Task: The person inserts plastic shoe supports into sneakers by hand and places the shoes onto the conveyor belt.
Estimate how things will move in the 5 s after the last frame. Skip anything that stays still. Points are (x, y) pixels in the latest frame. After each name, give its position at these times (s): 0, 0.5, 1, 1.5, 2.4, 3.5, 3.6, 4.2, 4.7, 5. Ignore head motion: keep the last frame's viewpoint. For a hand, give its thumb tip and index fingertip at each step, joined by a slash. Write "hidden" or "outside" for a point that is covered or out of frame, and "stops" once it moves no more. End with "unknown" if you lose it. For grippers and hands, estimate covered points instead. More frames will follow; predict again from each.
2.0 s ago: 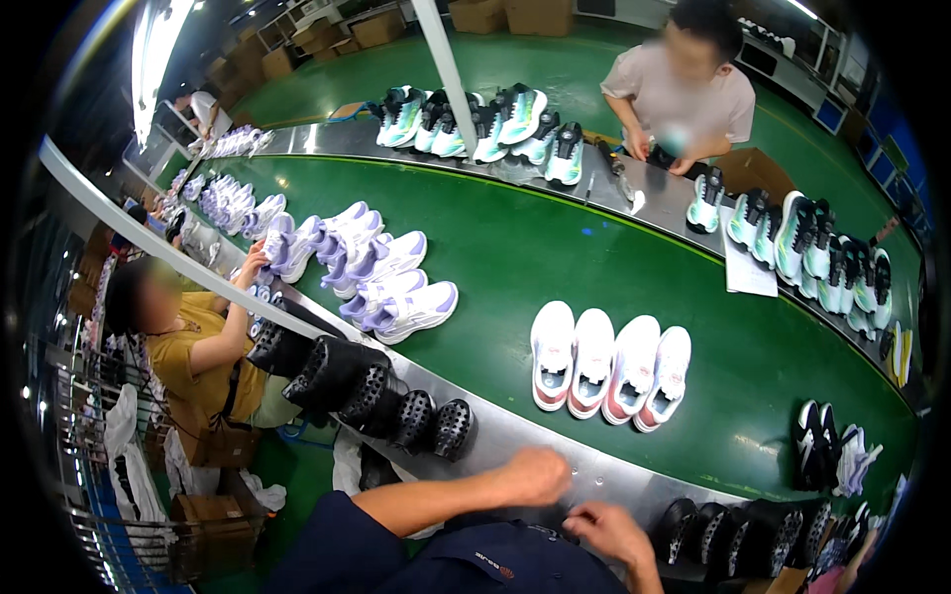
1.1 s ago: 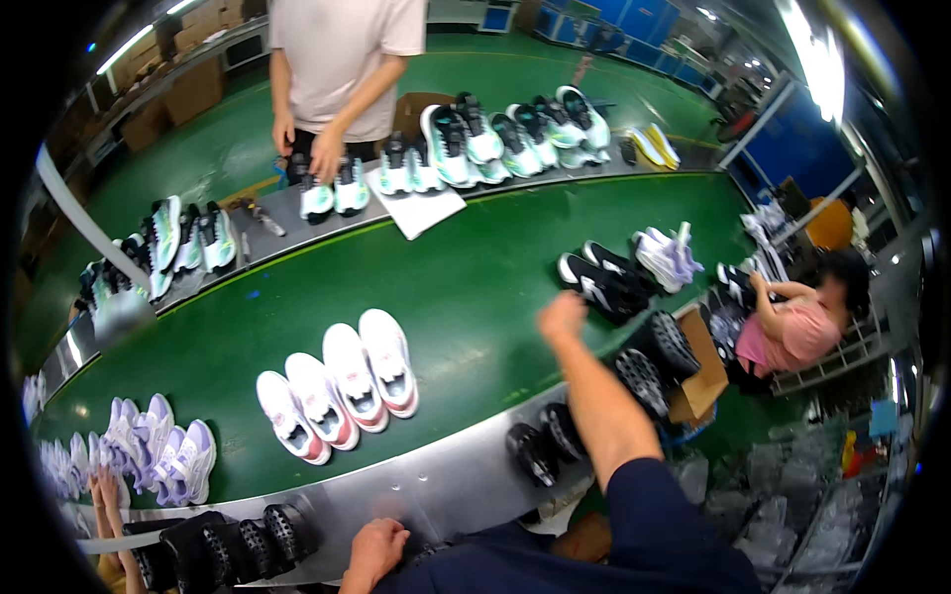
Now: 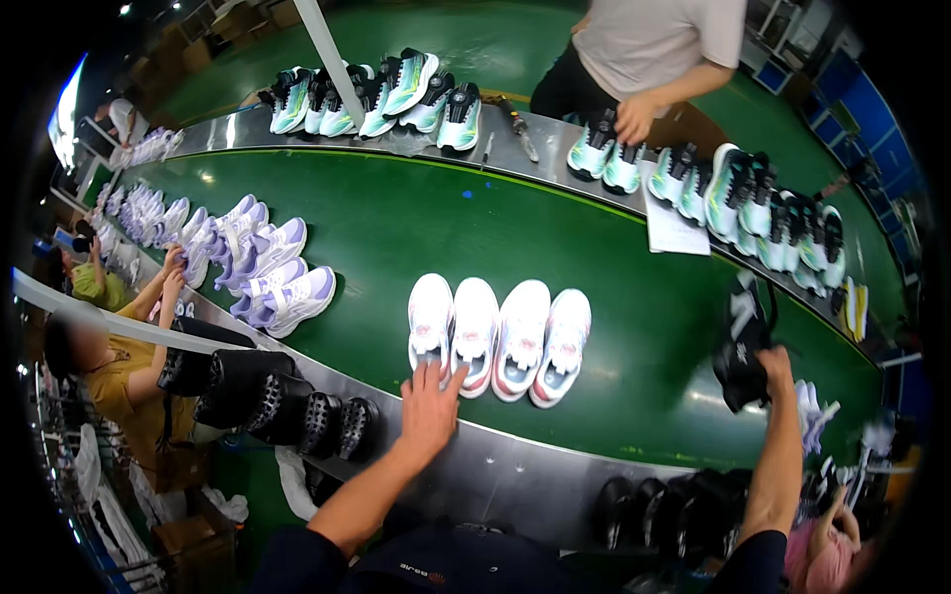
black sneaker with white stripes: (736, 356) (619, 453) (499, 482) (486, 460) (487, 474) stops
black sneaker with white stripes: (755, 330) (644, 496) (543, 509) (529, 508) (520, 542) (544, 503) (545, 501) (544, 497) (567, 484) (566, 473)
black perforated plastic shoe support: hidden hidden (618, 506) (618, 506) (618, 506) (618, 506) (618, 506) (617, 539) (555, 507) (560, 487)
left hand: (458, 402)/(463, 375) (478, 390)/(485, 372) (508, 392)/(516, 365) (508, 518)/(515, 490) (536, 482)/(526, 474) (540, 496)/(530, 487) (537, 498)/(527, 489) (541, 492)/(529, 484) (563, 503)/(560, 495) (544, 503)/(553, 460)
right hand: (763, 363)/(764, 357) (630, 494)/(635, 490) (514, 525)/(533, 527) (544, 522)/(562, 512) (538, 514)/(557, 514) (565, 504)/(579, 503) (590, 516)/(609, 512) (614, 575)/(632, 579) (542, 516)/(561, 515) (555, 507)/(573, 504)

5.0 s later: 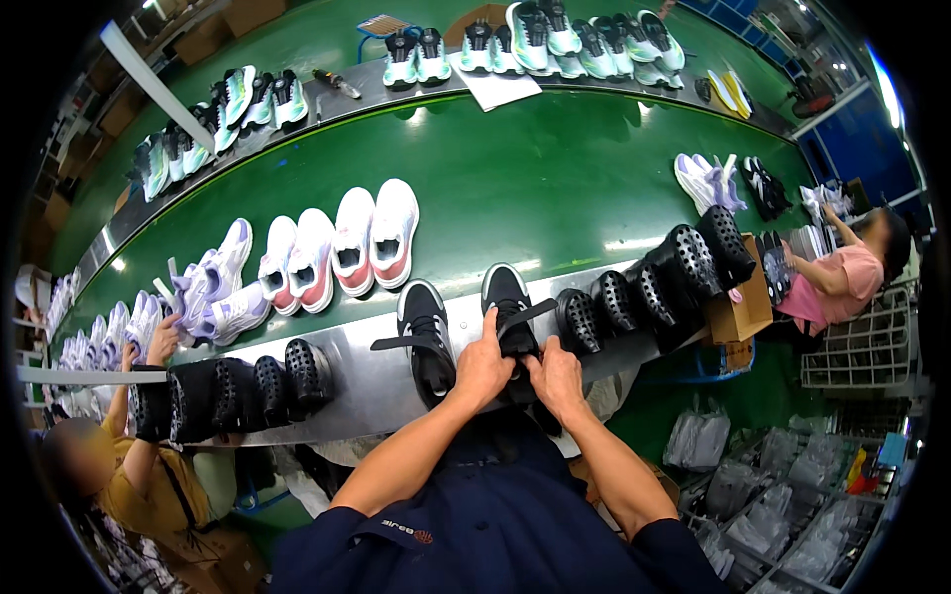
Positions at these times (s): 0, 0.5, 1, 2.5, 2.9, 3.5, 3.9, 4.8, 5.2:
black sneaker with white stripes: (426, 342) (426, 342) (426, 342) (436, 329) (437, 329) (433, 328) (428, 331) (422, 313) (423, 325)
black sneaker with white stripes: (510, 319) (495, 336) (487, 342) (487, 334) stops
black perforated plastic shoe support: hidden hidden hidden (468, 424) (468, 432) (468, 395) (458, 364) hidden hidden
left hand: (512, 363)/(494, 317) (430, 397)/(398, 375) (233, 429)/(215, 429) (457, 375)/(457, 366) (461, 388)/(461, 379) (447, 361)/(447, 350) (436, 356)/(433, 336) (445, 342)/(442, 340) (426, 365)/(424, 366)
right hand: (525, 363)/(541, 352) (530, 357)/(533, 349) (511, 401)/(526, 391) (480, 441)/(512, 420) (472, 452)/(514, 429) (481, 408)/(517, 404) (462, 375)/(483, 352) (450, 360)/(466, 365) (451, 361)/(468, 368)

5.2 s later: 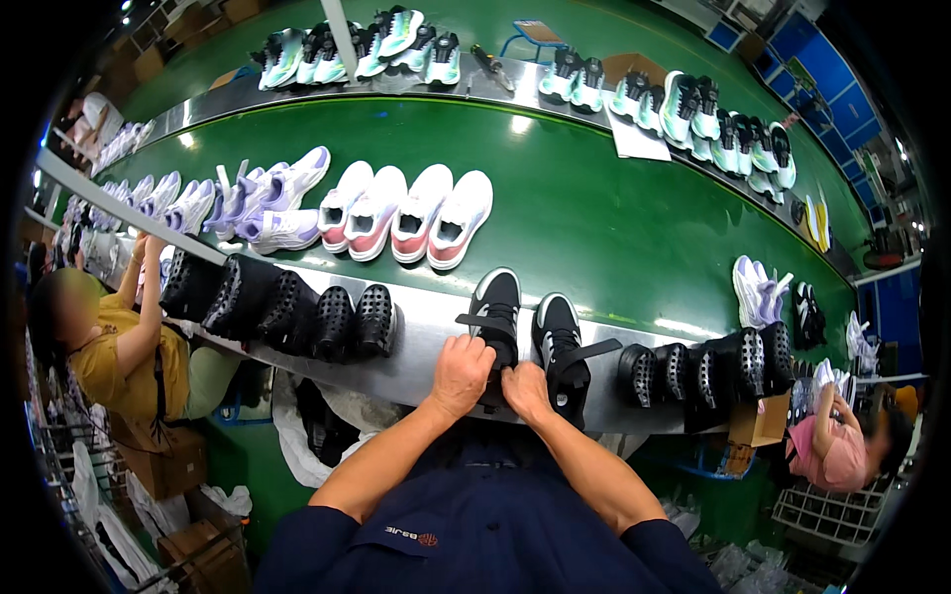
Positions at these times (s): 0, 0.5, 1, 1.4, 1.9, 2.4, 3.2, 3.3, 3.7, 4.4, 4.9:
black sneaker with white stripes: (495, 324) (473, 372) (447, 413) (453, 430) (446, 425) (471, 339) (470, 333) (465, 336) (474, 340) stops
black sneaker with white stripes: (562, 353) (562, 353) (562, 353) (562, 353) (562, 353) (562, 353) (562, 353) (562, 353) (555, 367) (540, 365) (537, 364)
left hand: (486, 361)/(484, 362) (429, 407)/(420, 373) (406, 426)/(418, 382) (407, 425)/(431, 384) (411, 422)/(419, 385) (458, 383)/(437, 360) (456, 378)/(455, 364) (459, 400)/(457, 390) (542, 396)/(522, 395) (512, 372)/(507, 386) (514, 376)/(508, 390)
right hand: (505, 368)/(514, 381) (476, 427)/(482, 425) (477, 418)/(486, 410) (451, 413)/(464, 408) (450, 399)/(460, 391) (474, 381)/(496, 371) (479, 394)/(496, 391) (538, 400)/(553, 396) (515, 399)/(519, 408) (575, 354)/(567, 367) (552, 355)/(554, 367)

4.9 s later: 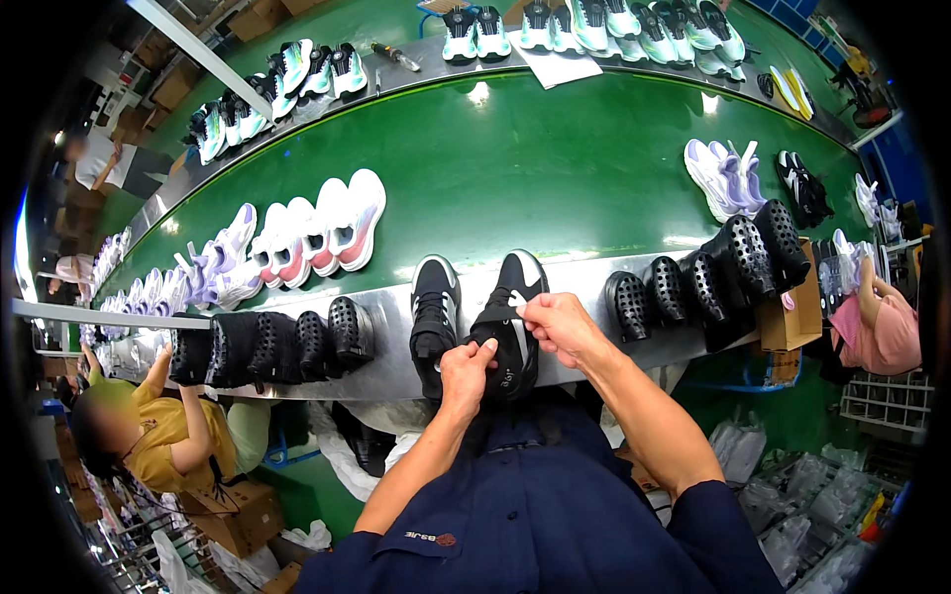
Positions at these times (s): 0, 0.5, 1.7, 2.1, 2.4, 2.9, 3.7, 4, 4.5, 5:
black sneaker with white stripes: (434, 319) (434, 319) (434, 319) (434, 319) (436, 326) (441, 326) (432, 202) stops
black sneaker with white stripes: (508, 324) (510, 321) (510, 318) (508, 324) (484, 321) (483, 305) (474, 191) (474, 191) (474, 191) (469, 198)
white and lavender sneaker: (707, 178) (707, 178) (707, 178) (707, 178) (707, 178) (707, 178) (707, 178) (682, 188) (619, 131) (514, 328)
white and lavender sneaker: (739, 177) (739, 177) (739, 177) (739, 177) (739, 177) (739, 177) (739, 177) (710, 175) (653, 134) (561, 317)
left hand: (494, 342)/(495, 357) (488, 343)/(491, 355) (502, 408)/(503, 386) (484, 404)/(487, 385) (490, 398)/(489, 385) (436, 431)/(436, 425) (422, 412)/(422, 407) (431, 394)/(429, 389) (461, 313)/(462, 304) (484, 270)/(474, 229)
right hand: (519, 310)/(526, 322) (519, 350)/(520, 364) (526, 359)/(530, 347) (540, 354)/(540, 343) (526, 339)/(521, 330) (488, 387)/(484, 368) (580, 168)/(592, 157) (712, 193)/(725, 198) (652, 142)/(662, 145) (563, 351)/(584, 343)

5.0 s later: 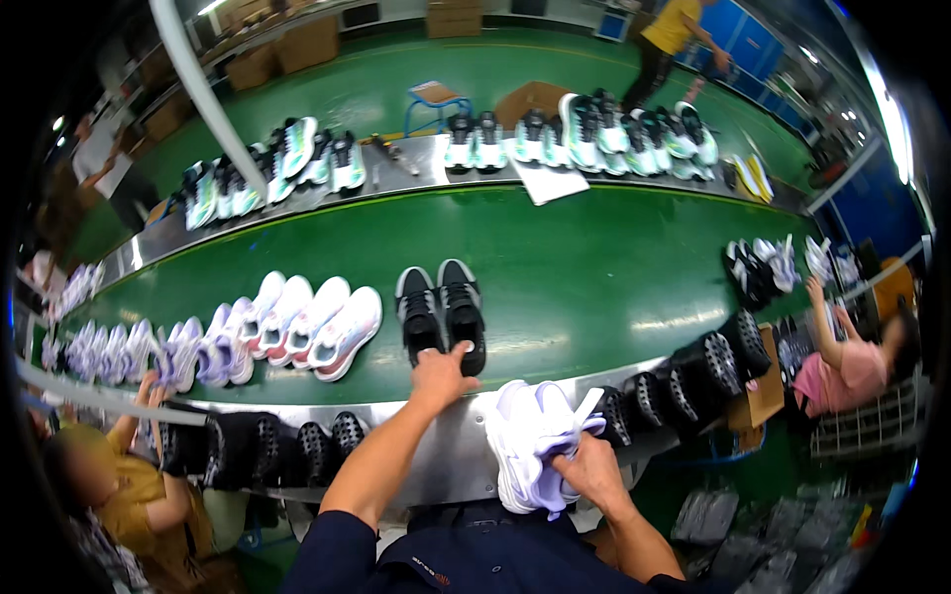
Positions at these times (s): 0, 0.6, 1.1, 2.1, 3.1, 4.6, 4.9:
black sneaker with white stripes: (421, 315) (481, 283) (459, 301) stops
black sneaker with white stripes: (462, 315) (531, 283) (500, 294) stops
white and lavender sneaker: (516, 445) (512, 426) (478, 432) (478, 432) (478, 432) (478, 432) (489, 422)
white and lavender sneaker: (562, 438) (555, 413) (518, 431) (543, 442) (551, 427) (539, 415) (539, 415)
black perforated plastic shoe support: hidden hidden hidden hidden hidden (410, 447) (480, 487)
left hand: (475, 384)/(465, 344) (538, 327)/(532, 291) (519, 434)/(521, 398) (529, 419)/(523, 401) (543, 452)/(527, 402) (455, 488)/(438, 476) (485, 448)/(484, 435)
right hand: (556, 459)/(572, 450) (528, 448)/(541, 441) (533, 444)/(545, 427) (646, 425)/(671, 414) (562, 449)/(577, 433) (478, 457)/(475, 458) (483, 490)/(489, 477)

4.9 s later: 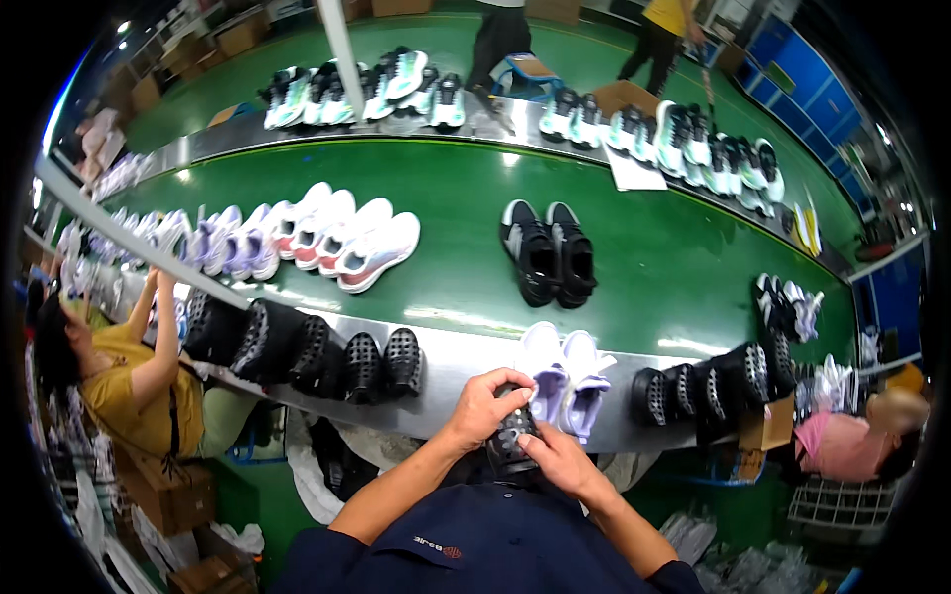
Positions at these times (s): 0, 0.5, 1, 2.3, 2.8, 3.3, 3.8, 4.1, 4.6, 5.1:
white and lavender sneaker: (541, 371) (539, 363) (528, 383) (530, 378) (524, 385) (513, 404) (505, 430) (503, 438) (490, 376) (491, 371)
black perforated plastic shoe support: (513, 438) (551, 409) (530, 404) hidden hidden hidden hidden hidden hidden hidden
left hand: (530, 397)/(530, 386) (545, 383)/(545, 372) (536, 386)/(531, 380) (516, 400)/(523, 372) (509, 409)/(516, 390) (471, 423)/(474, 391) (471, 420)/(498, 394) (477, 423)/(504, 401) (480, 418)/(467, 408) (481, 399)/(478, 394)
right hand: (520, 439)/(522, 431) (553, 430)/(572, 437) (535, 412)/(557, 404) (550, 359)/(541, 358) (541, 366)/(539, 361) (546, 408)/(550, 407) (524, 430)/(529, 426) (517, 433)/(522, 429) (511, 417)/(528, 402) (501, 403)/(502, 421)

